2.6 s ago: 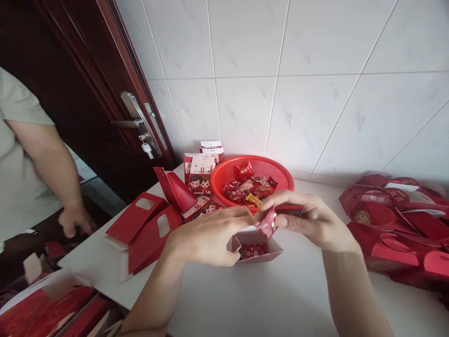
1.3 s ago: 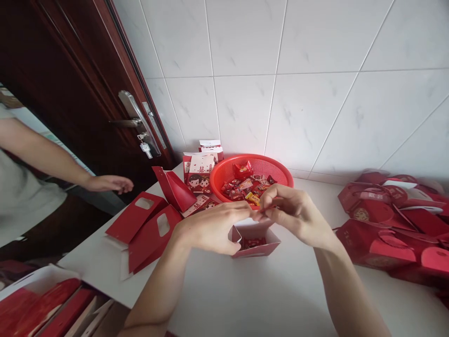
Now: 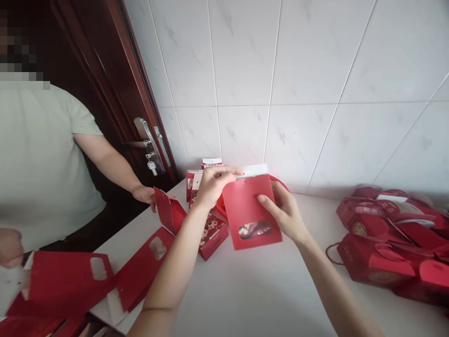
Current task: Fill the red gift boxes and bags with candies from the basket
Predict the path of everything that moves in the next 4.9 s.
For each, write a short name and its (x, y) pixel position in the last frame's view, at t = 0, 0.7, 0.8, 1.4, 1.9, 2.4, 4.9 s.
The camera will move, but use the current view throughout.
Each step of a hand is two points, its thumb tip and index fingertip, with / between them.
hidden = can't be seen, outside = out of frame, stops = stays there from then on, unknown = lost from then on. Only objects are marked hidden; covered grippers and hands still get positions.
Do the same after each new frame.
red gift bag with window: (251, 211) (264, 210) (265, 211) (256, 219) (261, 229) (262, 234) hidden
left hand: (236, 177)/(243, 174) (247, 182)/(247, 167) (248, 185)/(247, 170) (252, 189)/(250, 178) (255, 196)/(254, 189) (252, 206)/(256, 201) outside
right hand: (258, 196)/(255, 189) (280, 193)/(276, 197) (278, 194)/(275, 196) (276, 194)/(266, 193) (275, 199)/(266, 193) (273, 206)/(269, 199) unknown

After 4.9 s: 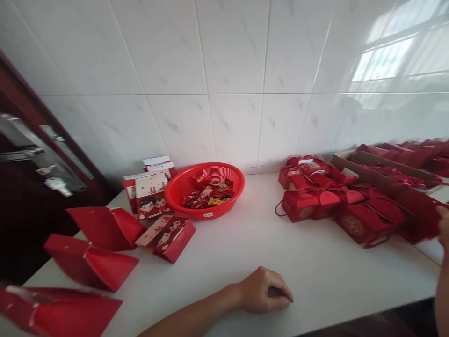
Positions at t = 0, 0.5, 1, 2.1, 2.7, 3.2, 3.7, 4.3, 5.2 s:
cartoon couple gift bag: (167, 236) (167, 236) (167, 236) (195, 264) (219, 254) (218, 254) (231, 239) (220, 232) (219, 236)
left hand: (288, 306)/(296, 309) (283, 305)/(291, 302) (177, 243)/(180, 242) (179, 281)/(163, 305) (196, 270)/(199, 258) (201, 245)/(206, 245) (221, 249)/(225, 223) (217, 232)/(218, 216) (202, 197)/(201, 195)

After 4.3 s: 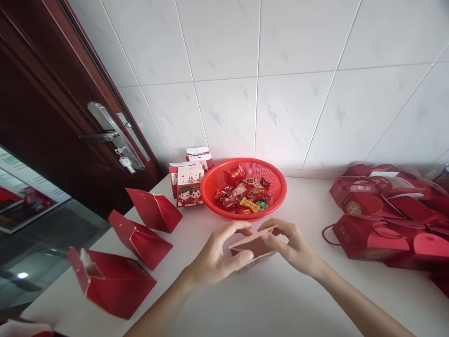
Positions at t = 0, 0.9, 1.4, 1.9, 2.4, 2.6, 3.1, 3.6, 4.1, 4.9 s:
bunch of dark red candy packets: hidden hidden hidden hidden (251, 180) (251, 182) (253, 183) (256, 184) (271, 178) (281, 180)
left hand: (251, 252)/(254, 229) (235, 195)/(233, 191) (238, 203)/(241, 193) (244, 188)/(246, 179) (252, 171)/(256, 173) (250, 169)/(255, 176) (252, 176)/(246, 188) (252, 174)/(245, 188) (232, 186)/(231, 183) (239, 201)/(248, 194)
right hand: (262, 233)/(262, 239) (276, 182)/(272, 190) (276, 184)/(275, 193) (272, 187)/(271, 193) (256, 185)/(254, 172) (252, 184)/(252, 180) (254, 183)/(255, 188) (262, 175)/(260, 181) (274, 169)/(274, 173) (278, 167)/(282, 172)

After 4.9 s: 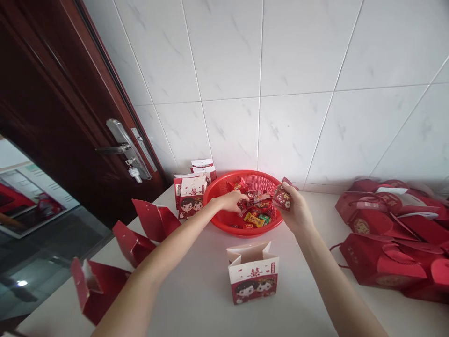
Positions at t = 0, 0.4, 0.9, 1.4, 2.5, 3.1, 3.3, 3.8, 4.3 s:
left hand: (241, 215)/(251, 208) (256, 226)/(266, 223) (239, 211)/(240, 210) unknown
right hand: (280, 182)/(284, 187) (279, 183)/(285, 186) (281, 182)/(286, 186) (282, 182)/(286, 185) (275, 182)/(273, 185) (275, 185)/(276, 184) (274, 187)/(276, 185) (273, 189)/(273, 188) (274, 190)/(273, 188)

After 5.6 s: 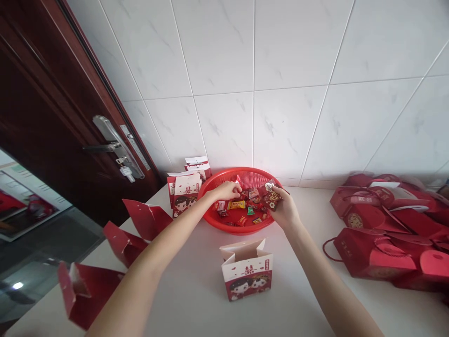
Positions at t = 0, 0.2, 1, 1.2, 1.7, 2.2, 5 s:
bunch of dark red candy packets: (272, 197) (275, 195) stops
left hand: (240, 195)/(242, 194) (253, 205)/(257, 200) (248, 198)/(252, 196) (245, 204)/(249, 197) (258, 203)/(261, 202) (262, 204)/(262, 202) (252, 193)/(250, 192)
right hand: (271, 187)/(271, 184) (276, 186)/(277, 184) (280, 186)/(282, 185) (282, 186)/(284, 185) (283, 187)/(285, 186) (282, 186)/(283, 185) (280, 185)/(279, 183)

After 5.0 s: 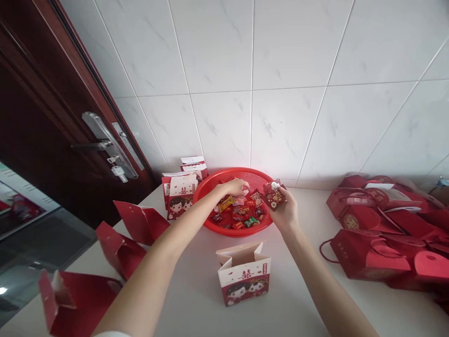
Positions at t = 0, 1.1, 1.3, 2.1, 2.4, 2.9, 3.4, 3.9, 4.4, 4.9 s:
yellow wrapped candy: (225, 203) (225, 203) (225, 203) (233, 200) (234, 196) (231, 189) (234, 185) (247, 183) (257, 191) (257, 191)
left hand: (249, 194)/(247, 193) (222, 199)/(227, 196) (215, 203)/(222, 198) (228, 208)/(225, 205) (233, 202)/(226, 202) (233, 195)/(227, 195) (235, 193)/(230, 191) (249, 191)/(244, 190) (239, 198)/(237, 201) (225, 209)/(225, 205)
right hand: (278, 187)/(277, 184) (273, 190)/(274, 185) (273, 189)/(275, 186) (273, 189)/(274, 185) (274, 189)/(274, 185) (273, 190)/(274, 185) (270, 188)/(272, 185) (265, 188)/(265, 186) stops

